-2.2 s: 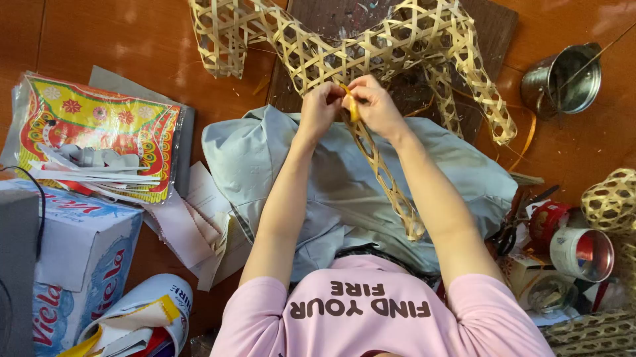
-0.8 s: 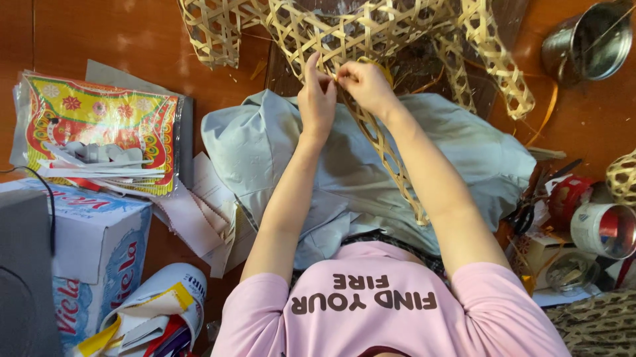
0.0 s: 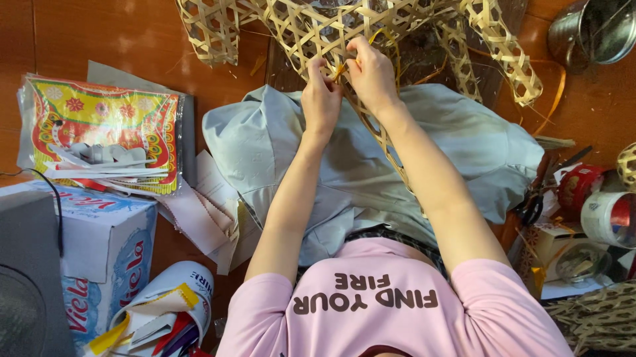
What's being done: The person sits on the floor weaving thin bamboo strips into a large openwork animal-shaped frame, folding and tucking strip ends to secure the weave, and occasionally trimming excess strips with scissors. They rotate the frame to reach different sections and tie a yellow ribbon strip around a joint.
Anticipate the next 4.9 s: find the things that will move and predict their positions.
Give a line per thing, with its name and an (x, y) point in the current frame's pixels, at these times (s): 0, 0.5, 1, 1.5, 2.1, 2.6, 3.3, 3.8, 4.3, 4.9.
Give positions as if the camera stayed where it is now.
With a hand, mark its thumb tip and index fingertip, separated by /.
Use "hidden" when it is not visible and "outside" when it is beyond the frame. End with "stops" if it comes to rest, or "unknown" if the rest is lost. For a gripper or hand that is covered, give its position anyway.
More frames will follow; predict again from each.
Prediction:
woven bamboo animal frame: (353, 25) (366, 25) (383, 1) (374, 14) (374, 30) (355, 24) stops
red-handled scissors: hidden hidden (514, 255) (456, 229) (472, 236) (536, 189) (364, 107) (476, 164) (501, 190) (486, 154)
yellow ribbon strip: (378, 40) (362, 30) (355, 13) (345, 20) (361, 25) (374, 18) (386, 59) (370, 44) (404, 119) (348, 60)
left hand: (332, 83)/(322, 61) (340, 74)/(344, 75) (331, 70)/(332, 72) (315, 84)/(318, 80) (336, 88)/(336, 95) (345, 58)/(336, 52) (370, 75)/(368, 72) (357, 64)/(357, 57) (393, 122)/(389, 120) (367, 114)/(369, 110)
right hand: (349, 61)/(350, 47) (364, 141)/(374, 101) (471, 126)/(489, 103) (449, 234)/(451, 234) (463, 237)/(482, 234) (512, 197)/(520, 192) (363, 120)/(380, 99) (462, 170)/(483, 160) (495, 206)/(521, 191) (343, 123)/(353, 70)

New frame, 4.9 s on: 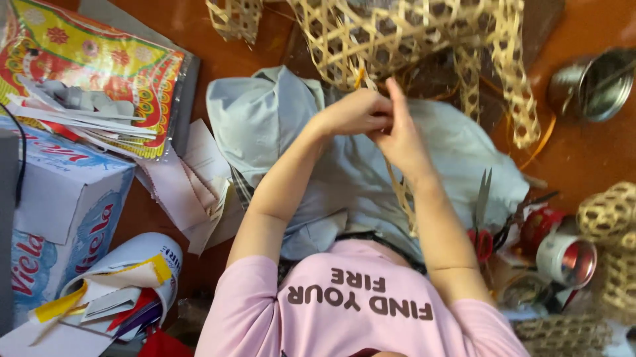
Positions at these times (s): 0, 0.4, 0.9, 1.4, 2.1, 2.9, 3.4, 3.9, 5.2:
woven bamboo animal frame: (393, 35) (393, 31) (393, 23) (395, 26) (398, 22) (388, 18) outside outside outside
yellow ribbon strip: (380, 70) (352, 19) (319, 23) (318, 19) (325, 21) (361, 19) (457, 160) hidden hidden
left hand: (389, 125)/(389, 122) (311, 16)/(305, 5) (314, 17)/(316, 32) (308, 12)/(292, 3) (314, 5)/(318, 16) outside/(305, 7) outside outside outside
right hand: (367, 129)/(390, 81) (339, 44)/(347, 5) (333, 32)/(330, 5) (327, 28)/(326, 9) (323, 34)/(322, 8) (357, 31)/outside (456, 182)/(473, 172) (459, 214)/(467, 216) unknown

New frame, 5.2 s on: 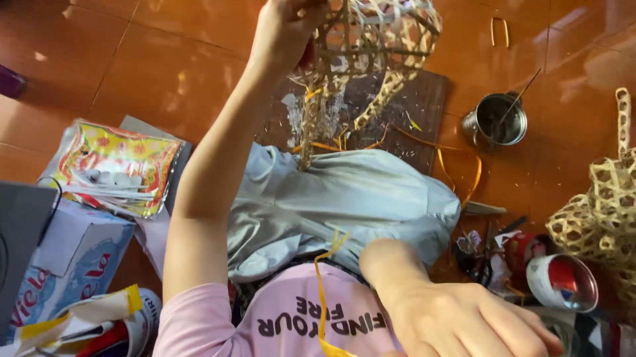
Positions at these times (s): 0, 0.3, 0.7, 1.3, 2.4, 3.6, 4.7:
woven bamboo animal frame: (368, 40) (378, 44) (392, 52) (394, 45) (403, 50) (407, 43) (395, 44)
yellow ribbon strip: hidden (350, 247) (406, 253) (404, 87) (409, 59) (383, 133) (349, 133)
left hand: (322, 11)/(329, 18) (344, 27)/(350, 27) (366, 51)/(371, 46) (385, 68)/(388, 55) (372, 49)/(367, 46) (392, 80)/(393, 72) (390, 90)/(386, 82)

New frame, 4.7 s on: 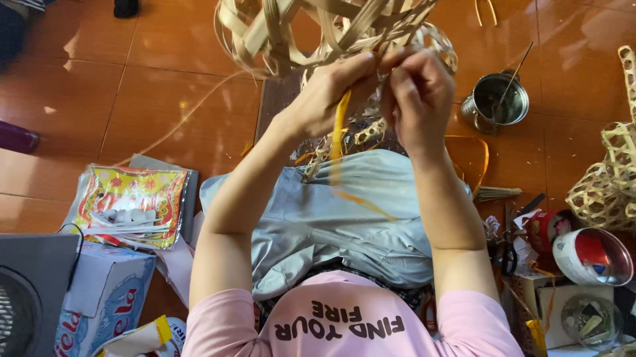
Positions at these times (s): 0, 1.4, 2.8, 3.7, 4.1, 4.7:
woven bamboo animal frame: (368, 45) (379, 48) (378, 74) (355, 95) (362, 89) (376, 79)
red-handled scissors: hidden hidden hidden (438, 307) (438, 303) (463, 275)
yellow ribbon strip: (338, 139) (448, 90) (390, 53) (319, 146) (341, 128) (393, 87)
left hand: (371, 90)/(366, 83) (373, 74)/(378, 61) (362, 73)/(361, 64) (273, 99)/(273, 94) unknown
right hand: (403, 65)/(404, 75) (384, 69)/(385, 46) (403, 57)/(408, 58) (472, 285)/(477, 291) (436, 314)/(443, 311) (456, 278)/(465, 267)

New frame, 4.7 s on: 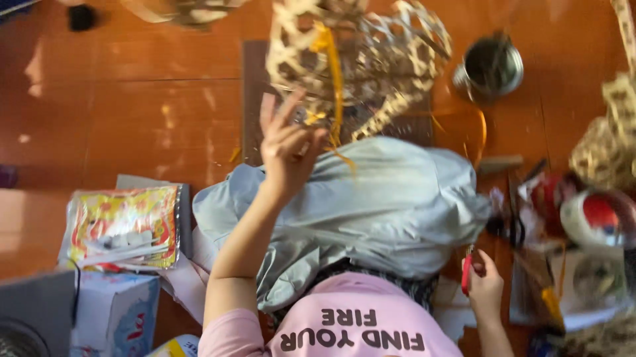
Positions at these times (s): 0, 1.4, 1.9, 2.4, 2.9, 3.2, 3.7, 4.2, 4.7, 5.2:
red-handled scissors: (468, 263) (424, 117) (430, 95) (548, 180) (451, 197) (374, 194) (327, 151) (305, 137) (308, 134) (421, 186)
yellow ribbon strip: (336, 84) (336, 84) (336, 84) (336, 84) (336, 84) (336, 84) (280, 99) (286, 102) (302, 110) (298, 113)
left hand: (322, 130)/(315, 139) (321, 116)/(317, 111) (323, 153)/(319, 153) (401, 292)/(406, 272) (326, 189)/(326, 190) (331, 109)/(297, 101) (291, 105)/(298, 107) (290, 106)/(297, 109) (301, 111)/(299, 113) (306, 118)/(299, 119)
right hand: (462, 265)/(471, 253) (415, 152)/(435, 108) (415, 127)/(439, 87) (518, 187)/(539, 179) (433, 203)/(447, 191) (366, 204)/(373, 183) (366, 168)/(341, 149) (356, 138)/(325, 132) (362, 146)/(328, 138) (417, 182)/(424, 153)

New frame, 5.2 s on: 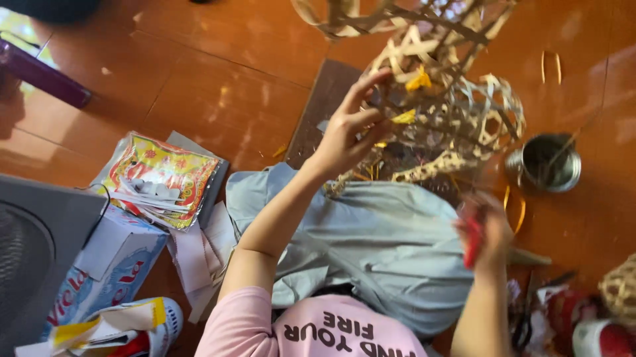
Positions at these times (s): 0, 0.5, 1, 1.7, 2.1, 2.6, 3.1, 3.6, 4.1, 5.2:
woven bamboo animal frame: (437, 104) (437, 104) (437, 104) (461, 111) (464, 118) (460, 117) (457, 117) (457, 116) (455, 114) (456, 110)
red-handled scissors: (471, 228) hidden hidden (483, 353) stops
yellow ribbon strip: (401, 118) (382, 138) (391, 188) (420, 164) (421, 179) (408, 164) (413, 164) (417, 161) (410, 162) (416, 158)
left hand: (390, 126)/(382, 126) (377, 148)/(375, 142) (376, 201)/(380, 193) (397, 152)/(397, 135) (400, 150)/(398, 142) (400, 150)/(399, 145) (403, 151)/(402, 156) (401, 156)/(400, 159) (396, 156)/(397, 157) (400, 151)/(400, 155)

